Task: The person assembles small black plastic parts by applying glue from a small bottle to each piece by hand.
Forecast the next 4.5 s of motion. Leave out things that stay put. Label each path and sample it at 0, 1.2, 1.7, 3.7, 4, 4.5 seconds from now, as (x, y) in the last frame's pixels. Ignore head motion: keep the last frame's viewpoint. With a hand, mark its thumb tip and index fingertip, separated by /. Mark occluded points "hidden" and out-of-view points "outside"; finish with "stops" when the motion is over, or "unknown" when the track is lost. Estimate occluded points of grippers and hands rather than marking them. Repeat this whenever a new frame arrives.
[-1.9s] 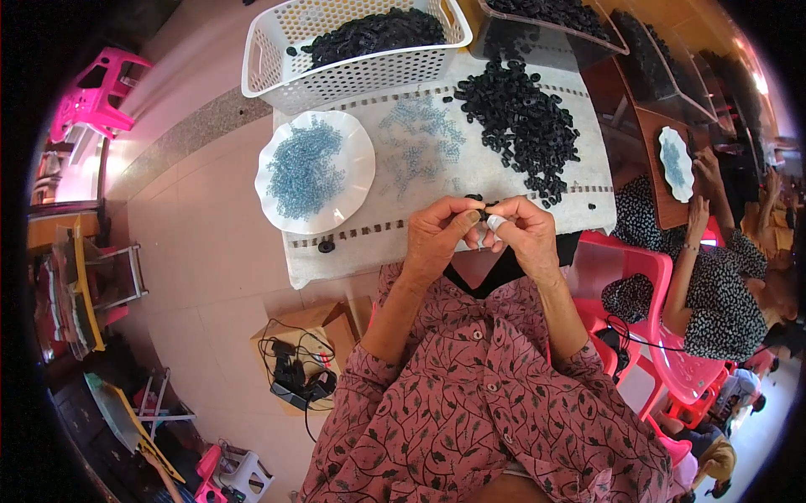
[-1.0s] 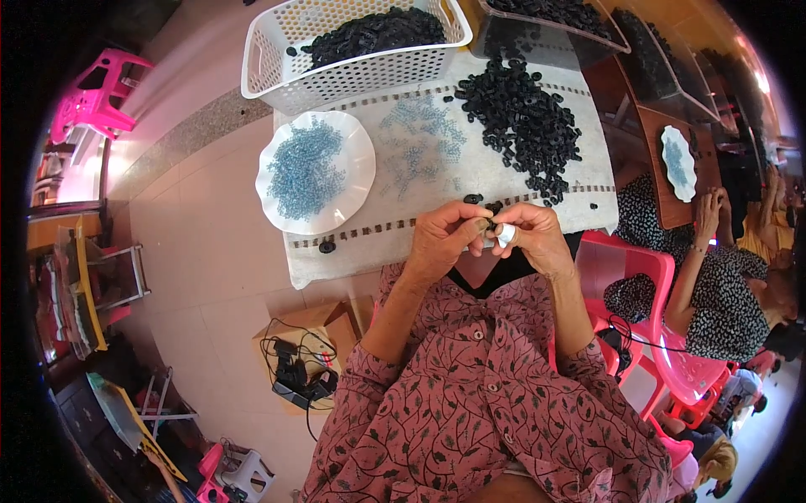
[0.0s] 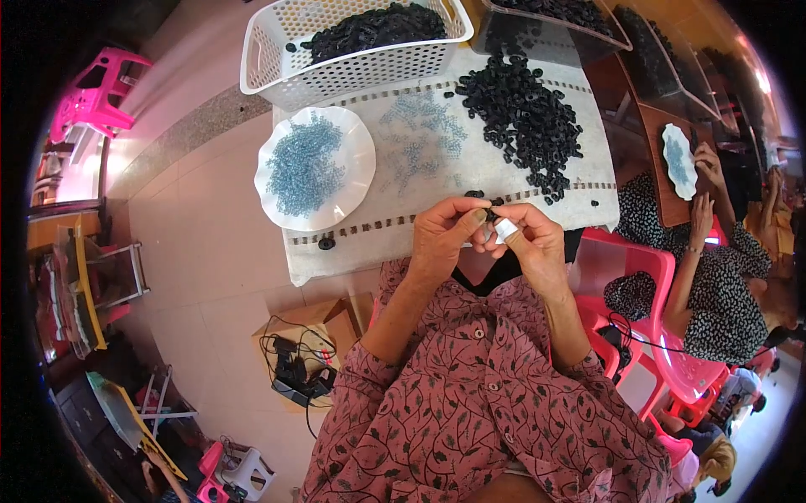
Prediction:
left hand: (480, 214)/(487, 206) (479, 217)/(486, 210) (477, 214)/(483, 205) (486, 222)/(496, 205) (484, 226)/(492, 211) (488, 228)/(494, 214)

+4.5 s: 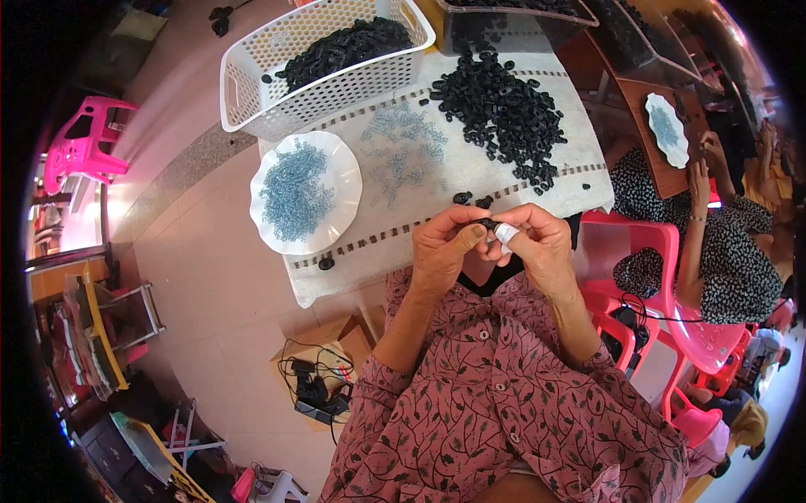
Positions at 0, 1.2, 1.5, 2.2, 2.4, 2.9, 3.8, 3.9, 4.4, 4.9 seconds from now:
black oval plastic shell: (485, 224) (483, 231) (481, 230) (485, 230) (483, 232) (483, 229) (489, 235) (488, 236) (487, 241) (481, 220)
left hand: (479, 228)/(483, 213) (477, 236)/(480, 220) (475, 234)/(479, 220) (476, 233)/(481, 220) (478, 234)/(482, 220) (480, 233)/(483, 222) (482, 236)/(486, 225) (483, 238)/(487, 228) (481, 241)/(484, 232) (465, 219)/(484, 209)
right hand: (504, 228)/(497, 220) (499, 230)/(492, 228) (499, 233)/(490, 225) (502, 229)/(494, 224) (500, 231)/(492, 226) (495, 232)/(492, 229) (503, 235)/(499, 232) (502, 235)/(501, 234) (499, 237)/(499, 239) (512, 227)/(500, 224)

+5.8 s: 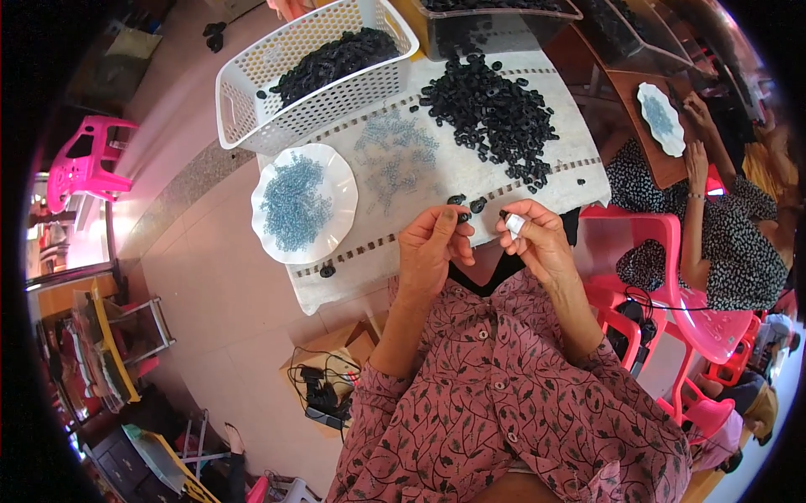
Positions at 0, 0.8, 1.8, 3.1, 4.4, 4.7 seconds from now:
small black plastic cap: (504, 215) (520, 196) hidden hidden hidden hidden
small black plastic cap: hidden hidden hidden (496, 175) (478, 212) (476, 215)
left hand: (449, 213)/(465, 210) (464, 221)/(469, 210) (451, 214)/(457, 200) (444, 214)/(449, 199) (455, 213)/(463, 199) (456, 216)/(462, 201)
right hand: (517, 218)/(507, 208) (529, 203)/(526, 191) (454, 470)/outside (504, 178)/(494, 169) (491, 216)/(482, 205) (488, 218)/(480, 209)

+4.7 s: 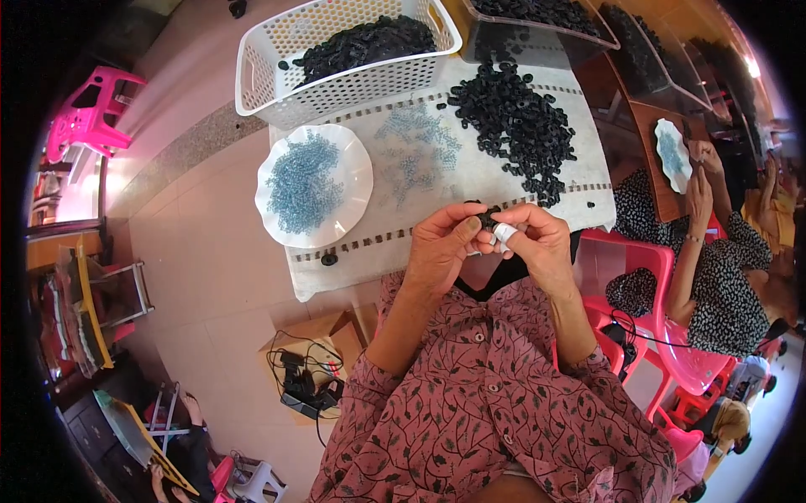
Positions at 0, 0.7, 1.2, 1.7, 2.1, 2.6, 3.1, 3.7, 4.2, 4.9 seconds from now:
black oval plastic shell: (484, 220) (486, 229) (483, 231) (482, 228) (488, 236) (482, 237) (470, 220) (473, 212) stops
small black plastic cap: (492, 224) (491, 232) (487, 231) (485, 230) (489, 236) (485, 237) (473, 220) (474, 212) stops
left hand: (472, 222)/(480, 208) (477, 231)/(485, 218) (475, 230)/(481, 220) (472, 229)/(479, 218) (478, 238)/(486, 228) (477, 238)/(478, 225) (442, 217)/(447, 207) (439, 195)/(451, 186) (423, 178)/(428, 164) (425, 173)/(426, 166)
right hand: (504, 228)/(497, 218) (500, 235)/(497, 228) (491, 235)/(490, 234) (495, 231)/(487, 223) (494, 235)/(494, 235) (495, 239)/(490, 231) (489, 229)/(483, 214) (499, 218)/(494, 201) (527, 178)/(524, 163) (506, 144)/(507, 122)

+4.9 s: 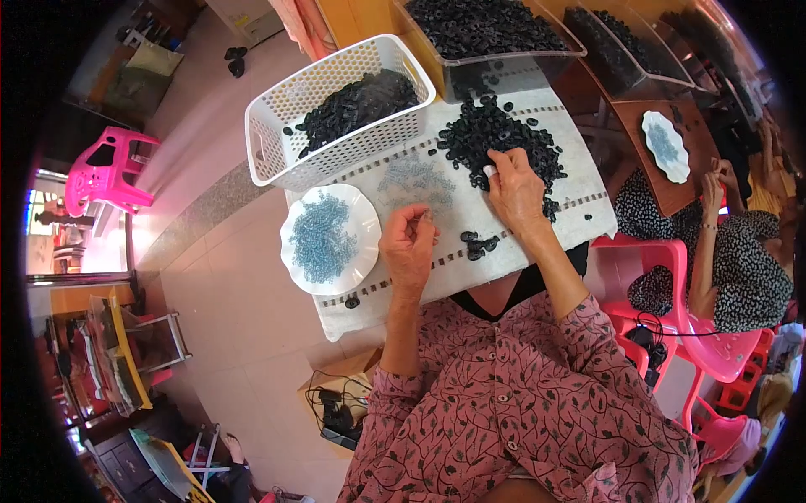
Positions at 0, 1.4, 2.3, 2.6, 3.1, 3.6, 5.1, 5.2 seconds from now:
tiny translucent blue insert: (428, 214) (436, 215) (476, 228) (480, 231) (490, 236) hidden hidden hidden
black oval plastic shell: hidden (502, 180) (488, 227) (491, 234) (496, 233) (491, 242) (465, 244) (469, 246)
left hand: (426, 216)/(426, 209) (432, 220)/(436, 212) (469, 232)/(475, 224) (467, 234)/(475, 227) (477, 238)/(484, 232) (475, 246)/(480, 241) (466, 247)/(470, 236) (464, 246)/(470, 236)
right hand: (497, 175)/(493, 154) (501, 185)/(495, 171) (501, 232)/(489, 216) (500, 241)/(488, 225) (506, 236)/(500, 226) (502, 245)/(498, 233) (505, 202)/(509, 197) (507, 204)/(510, 198)

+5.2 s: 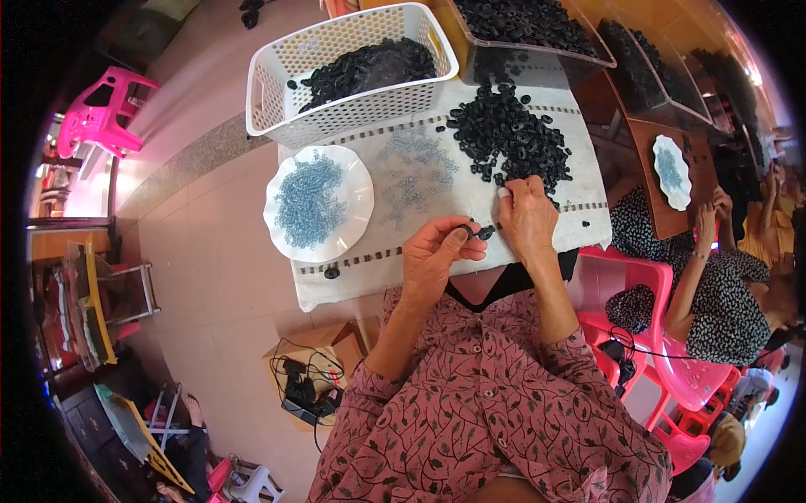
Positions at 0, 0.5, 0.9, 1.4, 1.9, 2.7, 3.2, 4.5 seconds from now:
black oval plastic shell: (465, 231) (460, 224) (461, 228) (464, 230) (463, 235) (465, 236) (462, 240) (485, 268)
small black plastic cap: (500, 181) (488, 204) (488, 208) (474, 232) (471, 237) (470, 237) (467, 240) (488, 268)
left hand: (460, 231)/(466, 221) (456, 233)/(460, 214) (455, 234)/(459, 216) (455, 235)/(461, 221) (454, 238)/(462, 222) (456, 238)/(462, 225) (454, 240)/(460, 230) (479, 269)/(484, 263)
right hand: (508, 195)/(511, 190) (494, 206)/(493, 209) (496, 213)/(493, 205) (483, 234)/(477, 227) (481, 238)/(475, 230) (482, 241)/(473, 230) (479, 244)/(471, 234) (495, 265)/(496, 265)

